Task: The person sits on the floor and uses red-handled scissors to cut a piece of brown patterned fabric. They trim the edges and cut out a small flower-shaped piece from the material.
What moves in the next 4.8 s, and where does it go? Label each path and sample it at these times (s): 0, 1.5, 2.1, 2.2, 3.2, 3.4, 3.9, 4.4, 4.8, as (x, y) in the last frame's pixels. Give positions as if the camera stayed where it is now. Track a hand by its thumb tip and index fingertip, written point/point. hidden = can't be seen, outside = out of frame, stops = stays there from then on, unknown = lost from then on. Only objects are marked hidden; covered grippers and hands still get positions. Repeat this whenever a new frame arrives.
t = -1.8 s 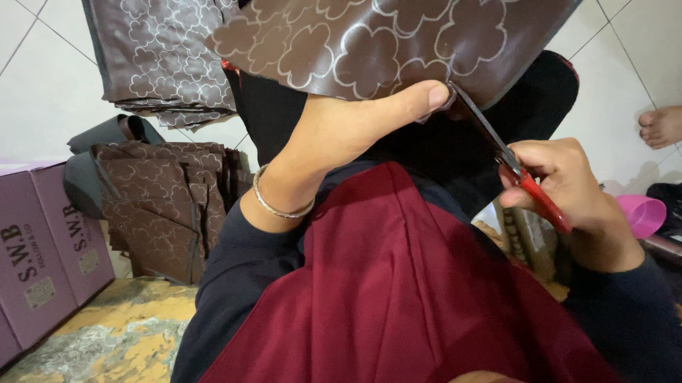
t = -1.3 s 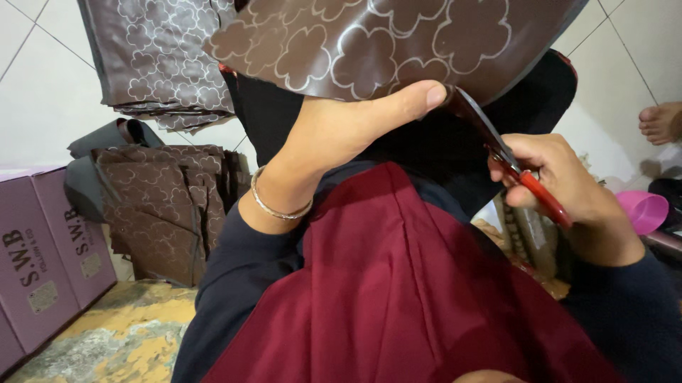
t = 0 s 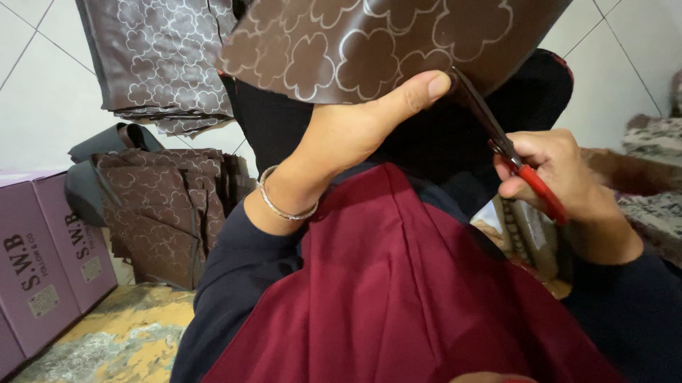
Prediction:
red-handled scissors: (507, 152) (481, 114) (483, 109) (482, 109) (487, 97) (482, 97) (484, 104) (484, 106) (492, 107)
brown flower-patterned fabric sheet: (396, 45) (402, 43) (406, 44) (406, 45) (404, 34) (410, 33) (399, 33) (411, 32) (427, 33)
left hand: (436, 88)/(421, 51) (455, 61)/(454, 81) (457, 66)/(462, 90) (459, 64)/(461, 93) (453, 50)/(448, 73) (452, 43)/(449, 60) (453, 49)/(445, 64) (458, 58)/(448, 66) (461, 61)/(452, 54)
right hand: (501, 192)/(512, 177) (499, 157)/(450, 135) (502, 143)/(463, 131) (491, 158)/(459, 150) (496, 144)/(469, 97) (485, 143)/(450, 117) (496, 150)/(452, 128) (506, 150)/(463, 134) (507, 135)/(476, 95)

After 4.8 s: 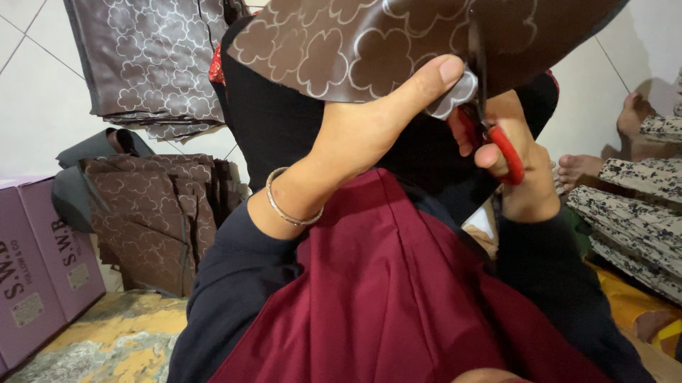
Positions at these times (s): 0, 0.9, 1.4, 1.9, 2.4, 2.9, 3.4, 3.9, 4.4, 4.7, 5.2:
red-handled scissors: (481, 115) (495, 110) (475, 101) (478, 98) (563, 151) (539, 120) (533, 125) (518, 127) (500, 125) (505, 122) (504, 119)
brown flower-patterned fabric sheet: (416, 43) (450, 41) (423, 25) (432, 18) (436, 19) (443, 24) (454, 33) (474, 35) (463, 23) (469, 25) (472, 26)
left hand: (448, 70)/(441, 63) (455, 81)/(440, 39) (446, 39)/(438, 41) (431, 20)/(420, 19) (396, 11)/(388, 2) (418, 36)/(407, 24) (426, 55)/(416, 36) (436, 78)/(436, 15) (460, 65)/(447, 45) (455, 68)/(443, 41) (457, 78)/(443, 42)
right hand: (495, 143)/(465, 103) (500, 146)/(491, 80) (488, 144)/(451, 106) (495, 153)/(446, 126) (571, 186)/(513, 158) (573, 164)/(537, 162) (574, 166)/(525, 170) (549, 176)/(503, 161) (517, 175)/(483, 147) (522, 177)/(485, 146) (523, 177)/(494, 149)

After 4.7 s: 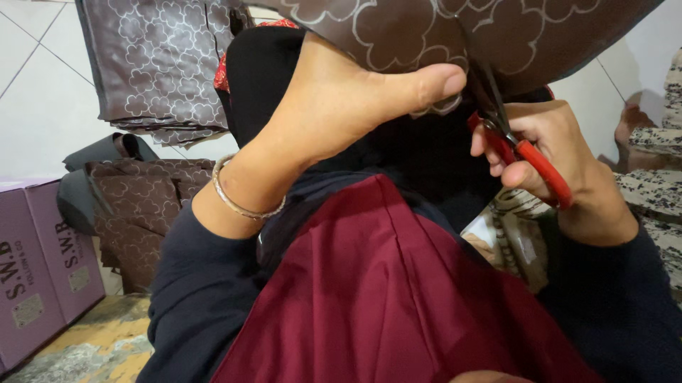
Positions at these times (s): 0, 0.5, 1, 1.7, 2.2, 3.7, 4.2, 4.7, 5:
red-handled scissors: (502, 130) (500, 128) (508, 134) (475, 116) (493, 130) (488, 129) (486, 127) (491, 130) (496, 131)
brown flower-patterned fabric sheet: (464, 37) (467, 38) (479, 44) (500, 40) (518, 51) (521, 63) (527, 63) (536, 66) (540, 68)
left hand: (451, 78)/(439, 52) (452, 87)/(439, 53) (453, 97)/(447, 24) (457, 53)/(446, 17) (455, 64)/(456, 26) (452, 58)/(458, 17) (454, 61)/(458, 23) (457, 64)/(466, 7) (459, 69)/(462, 8)
right hand: (518, 184)/(483, 153) (519, 183)/(492, 157) (525, 182)/(498, 163) (483, 170)/(462, 146) (520, 179)/(474, 157) (505, 171)/(464, 152) (504, 170)/(464, 147) (510, 170)/(468, 146) (515, 172)/(473, 148)

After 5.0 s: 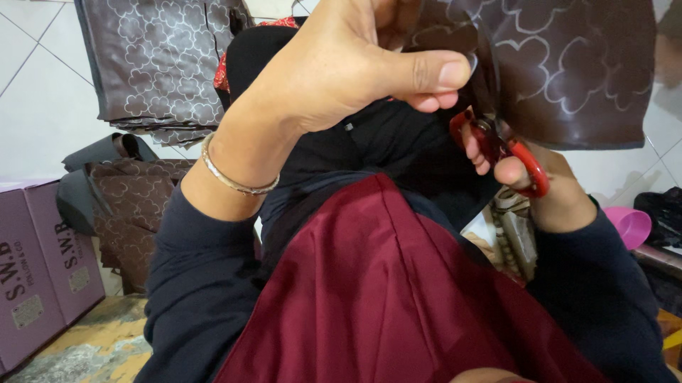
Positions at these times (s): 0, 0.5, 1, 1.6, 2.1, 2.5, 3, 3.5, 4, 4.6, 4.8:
red-handled scissors: (494, 128) (510, 128) (515, 114) (509, 121) (495, 141) (500, 142) (500, 146) (502, 146) (506, 145) (505, 146) (495, 148)
brown flower-patterned fabric sheet: (538, 64) (549, 64) (531, 38) (536, 42) (497, 46) (497, 47) (489, 52) (494, 54) (495, 53) (498, 33) (502, 36)
left hand: (457, 65)/(460, 4) (457, 68)/(467, 2) (449, 25)/(448, 10) (457, 46)/(456, 44) (422, 41)/(424, 22) (424, 56)/(418, 37) (425, 79)/(425, 48) (425, 79)/(424, 48) (428, 77)/(421, 58) (429, 51)/(424, 29) (429, 66)/(429, 39)
right hand: (514, 168)/(471, 146) (514, 168)/(486, 136) (519, 168)/(479, 110) (534, 162)/(479, 131) (519, 186)/(475, 145) (531, 189)/(481, 170) (527, 191)/(490, 175) (519, 190)/(505, 180) (515, 189)/(517, 179) (527, 189)/(485, 172) (517, 190)/(469, 176)

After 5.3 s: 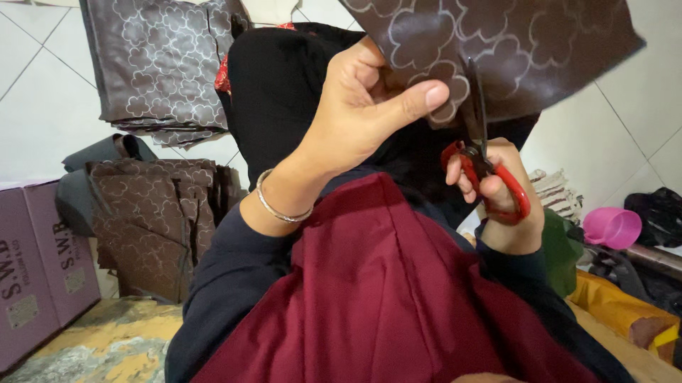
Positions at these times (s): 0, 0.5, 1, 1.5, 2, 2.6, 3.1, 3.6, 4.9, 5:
red-handled scissors: (478, 152) (468, 153) (466, 148) (466, 147) (470, 149) (473, 152) (475, 150) (469, 137) (484, 135) (482, 137)
brown flower-patterned fabric sheet: (496, 53) (494, 56) (480, 51) (490, 52) (497, 59) (501, 62) (506, 62) (499, 54) (511, 69) (507, 74)
left hand: (435, 94)/(435, 66) (435, 96)/(440, 76) (433, 87)/(433, 75) (437, 93)/(437, 76) (440, 102)/(442, 76) (442, 105)/(446, 85) (444, 98)/(447, 83) (442, 78)/(440, 70) (442, 87)/(447, 70) (437, 87)/(444, 72)
right hand: (500, 190)/(455, 181) (486, 188)/(448, 168) (483, 183)/(444, 172) (483, 188)/(449, 177) (486, 190)/(452, 153) (490, 188)/(439, 137) (490, 181)/(457, 160) (481, 182)/(448, 140) (494, 174)/(466, 130) (489, 172)/(463, 122)

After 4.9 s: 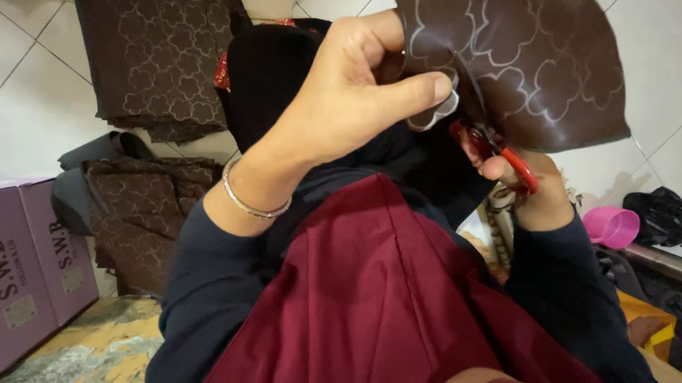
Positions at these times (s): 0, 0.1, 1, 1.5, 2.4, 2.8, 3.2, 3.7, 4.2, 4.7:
red-handled scissors: (486, 133) (484, 136) (453, 113) (465, 120) (481, 118) (491, 112) (488, 103) (486, 93) stops
brown flower-patterned fabric sheet: (517, 66) (513, 72) (479, 54) (490, 62) (492, 71) (498, 69) (502, 72) (502, 67) (508, 56) (501, 61)
left hand: (446, 84)/(451, 68) (440, 85)/(447, 69) (422, 23)/(425, 10) (434, 46)/(442, 3) (445, 64)/(459, 19) (442, 65)/(461, 22) (449, 67)/(472, 28) (456, 52)/(491, 7) (456, 46)/outside (451, 51)/(493, 0)
right hand: (497, 173)/(467, 128) (491, 171)/(465, 119) (439, 151)/(433, 115) (479, 158)/(446, 139) (489, 160)/(472, 50) (499, 157)/(477, 52) (502, 157)/(480, 51) (499, 154)/(477, 48) (494, 148)/(477, 44) (484, 102)/(471, 33)

